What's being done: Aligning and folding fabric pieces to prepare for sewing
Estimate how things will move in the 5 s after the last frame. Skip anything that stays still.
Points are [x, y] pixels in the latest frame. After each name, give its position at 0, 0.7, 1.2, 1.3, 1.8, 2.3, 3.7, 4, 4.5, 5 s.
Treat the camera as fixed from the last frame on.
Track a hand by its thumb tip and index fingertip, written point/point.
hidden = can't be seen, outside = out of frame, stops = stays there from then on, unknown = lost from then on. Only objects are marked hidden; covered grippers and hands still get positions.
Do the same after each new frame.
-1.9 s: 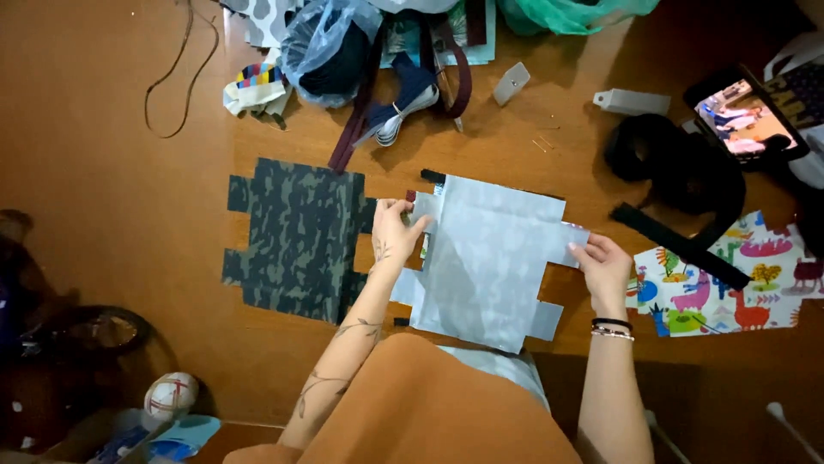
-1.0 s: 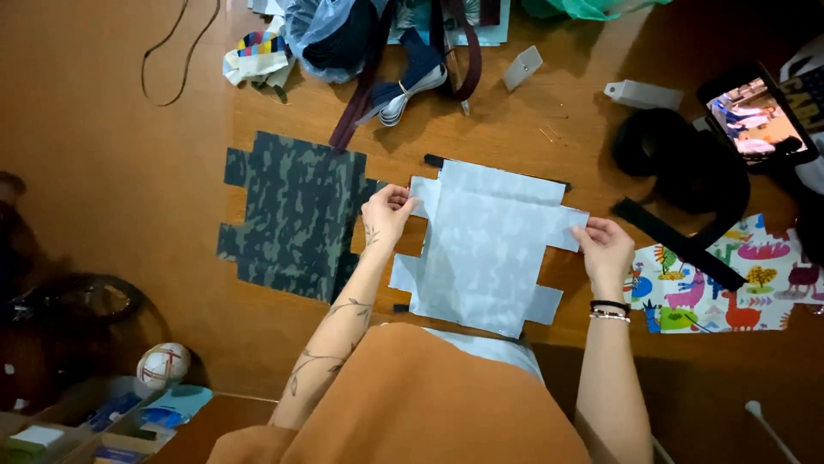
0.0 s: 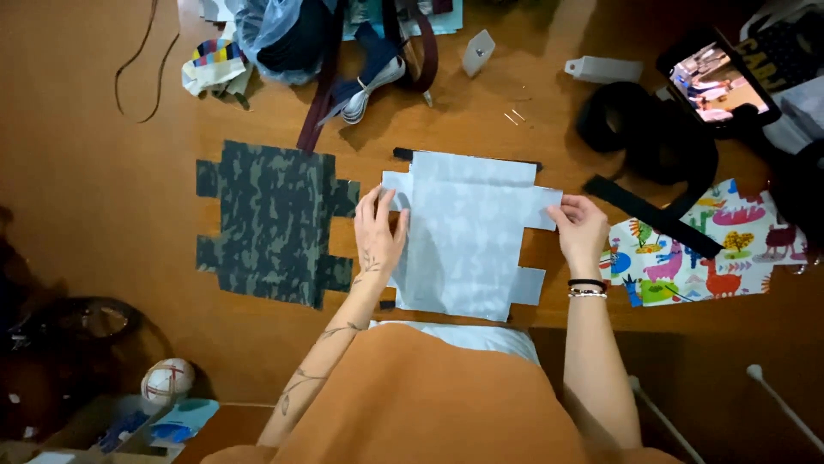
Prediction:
left hand: [405, 210]/[393, 192] [468, 244]/[468, 209] [460, 219]/[448, 183] [462, 220]/[449, 183] [483, 208]/[491, 178] [483, 207]/[492, 176] [488, 165]/[487, 156] [491, 166]/[489, 160] [490, 168]/[487, 163] [487, 171]/[482, 170]
right hand: [547, 209]/[560, 197] [488, 224]/[486, 208] [479, 225]/[484, 195] [477, 226]/[485, 194] [482, 228]/[489, 192] [528, 171]/[524, 163] [558, 161]/[557, 157] [554, 173]/[553, 172] [554, 172]/[551, 173] [549, 167]/[547, 166]

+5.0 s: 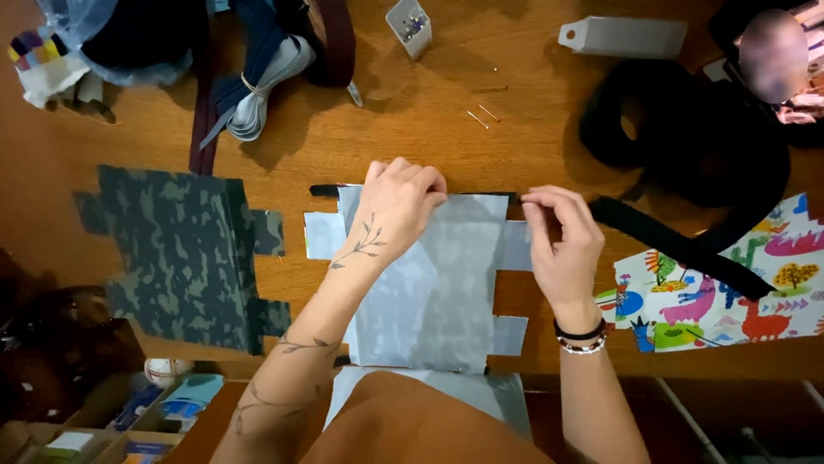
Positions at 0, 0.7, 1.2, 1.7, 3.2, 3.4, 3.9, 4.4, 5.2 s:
left hand: [444, 198]/[437, 197] [478, 205]/[480, 190] [491, 202]/[496, 194] [491, 202]/[496, 191] [490, 204]/[492, 199] [490, 204]/[492, 199] [490, 203]/[491, 198] [477, 213]/[483, 209] [479, 225]/[483, 224]
right hand: [528, 203]/[525, 201] [510, 198]/[503, 201] [547, 202]/[553, 195] [525, 201]/[526, 186] [520, 206]/[524, 211] [514, 203]/[517, 210] [501, 208]/[503, 213] [504, 212]/[511, 216] [489, 226]/[495, 225]

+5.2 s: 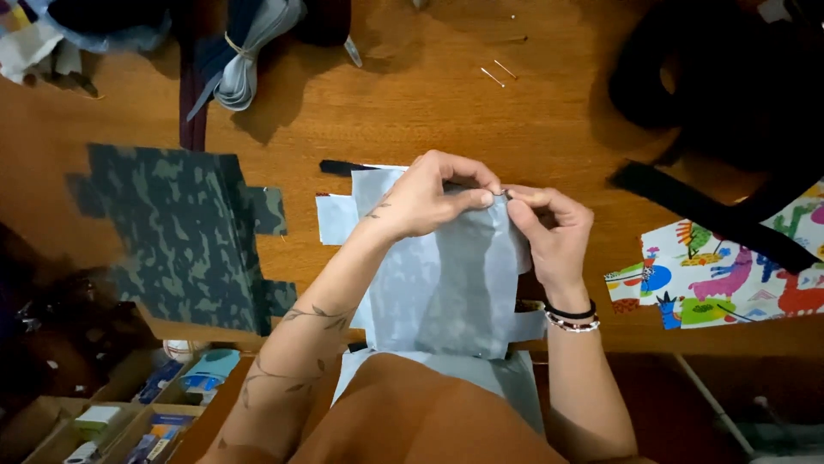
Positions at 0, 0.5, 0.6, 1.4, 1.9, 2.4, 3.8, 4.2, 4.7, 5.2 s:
layered gray and printed fabric piece with zipper: [435, 264] [433, 259] [432, 260] [418, 262] [424, 262] [434, 261] [432, 259] [434, 259] [438, 263] [436, 267]
left hand: [494, 198]/[498, 197] [431, 176]/[440, 161] [425, 172]/[432, 162] [420, 185]/[418, 185] [419, 170]/[415, 167] [420, 169]/[409, 171] [406, 168]/[409, 173] [415, 166]/[409, 165] [416, 166]/[417, 172] [412, 182]/[428, 181]
right hand: [505, 199]/[511, 198] [513, 182]/[501, 175] [496, 185]/[481, 178] [469, 176]/[459, 162] [469, 179]/[460, 169] [468, 181]/[441, 174] [496, 109]/[495, 112] [459, 177]/[452, 169] [456, 176]/[452, 173] [446, 174]/[444, 178]

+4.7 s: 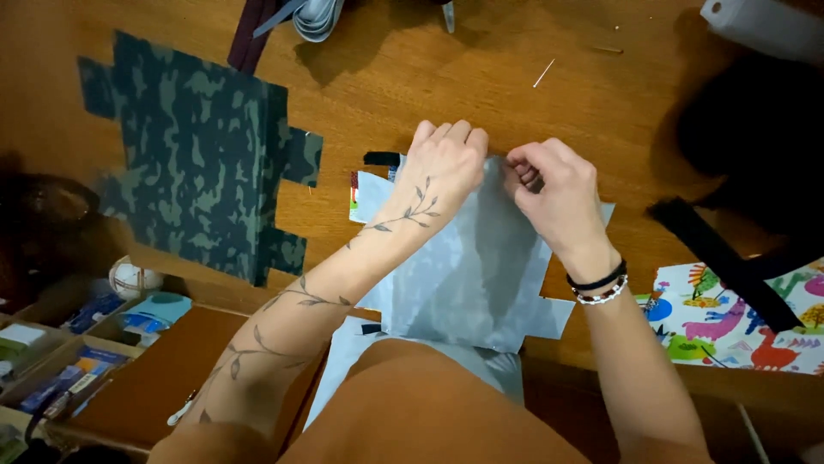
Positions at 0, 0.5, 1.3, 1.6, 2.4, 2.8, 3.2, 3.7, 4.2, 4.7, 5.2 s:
left hand: [472, 153]/[471, 158] [470, 167]/[486, 169] [398, 185]/[396, 151] [402, 181]/[395, 158] [395, 170]/[390, 159] [389, 160]/[387, 152] [386, 163]/[387, 156] [394, 164]/[382, 159] stops
right hand: [510, 172]/[510, 167] [506, 167]/[505, 170] [474, 177]/[477, 166] [435, 188]/[425, 177] [446, 187]/[412, 173] [449, 191]/[411, 176] [442, 191]/[412, 171] [438, 189]/[411, 171] [539, 71]/[565, 61] [500, 115]/[501, 114] [430, 163]/[420, 157]

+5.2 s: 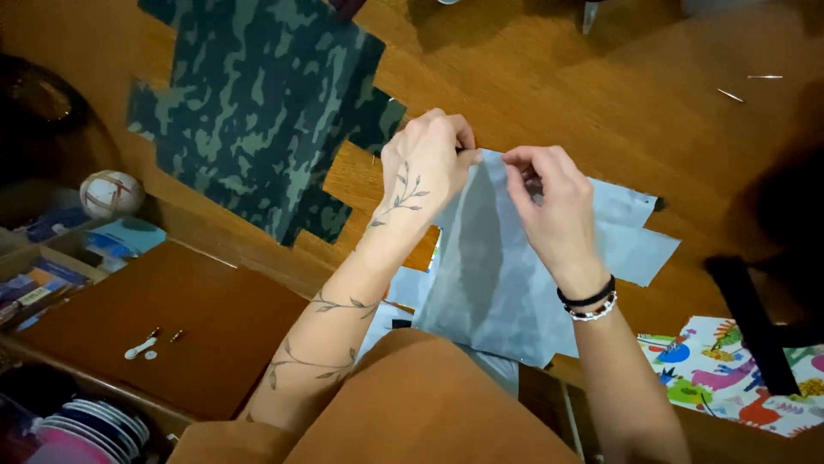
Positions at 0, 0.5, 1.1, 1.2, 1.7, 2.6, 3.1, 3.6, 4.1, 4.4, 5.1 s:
layered gray and printed fabric piece with zipper: [525, 258] [528, 261] [525, 263] [526, 265] [529, 267] [523, 251] [518, 269] [497, 301] [514, 252] [517, 254] [537, 337]
left hand: [470, 156]/[467, 157] [475, 166]/[473, 167] [482, 165]/[487, 144] [484, 161]/[488, 140] [495, 166]/[498, 154] [443, 345]/[461, 326] [427, 340]/[443, 338] [473, 217]/[495, 201] [426, 284]/[431, 281] [443, 302]/[454, 299] [492, 377]/[472, 360]
right hand: [514, 169]/[507, 160] [516, 169]/[514, 163] [514, 161]/[538, 175] [514, 160]/[539, 176] [511, 160]/[554, 172] [531, 353]/[554, 341] [491, 368]/[486, 356] [596, 275]/[605, 258] [495, 293]/[510, 274] [504, 289]/[505, 279] [594, 332]/[613, 326]

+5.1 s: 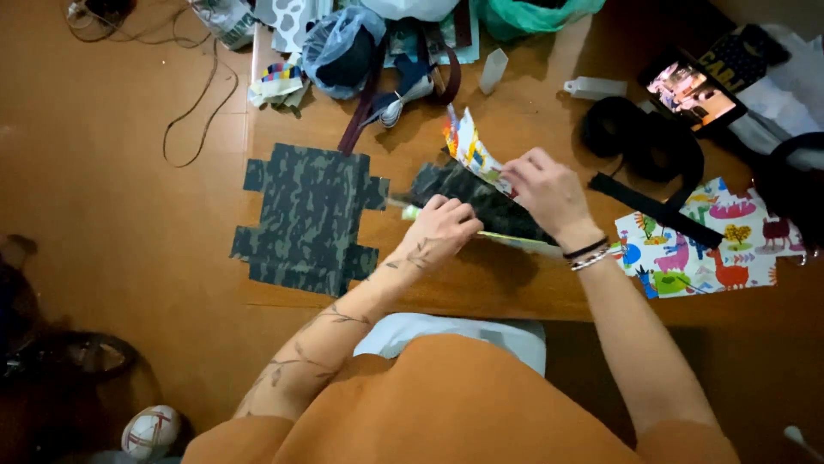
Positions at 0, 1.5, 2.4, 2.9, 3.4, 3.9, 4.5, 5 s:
layered gray and printed fabric piece with zipper: [487, 193] [484, 254] [487, 246] [487, 251] [482, 217] [428, 251] [482, 229] [502, 218]
left hand: [481, 230]/[469, 232] [471, 249]/[474, 234] [436, 230]/[427, 211] [435, 232]/[427, 213] [413, 215]/[413, 207] [381, 160]/[378, 147] [463, 168]/[462, 155] [465, 167]/[457, 157]
right hand: [507, 176]/[511, 167] [541, 242]/[548, 235] [561, 240]/[584, 222] [549, 244]/[570, 224] [591, 240]/[589, 242] [522, 286]/[528, 269] [549, 211]/[556, 198] [542, 148]/[546, 134]

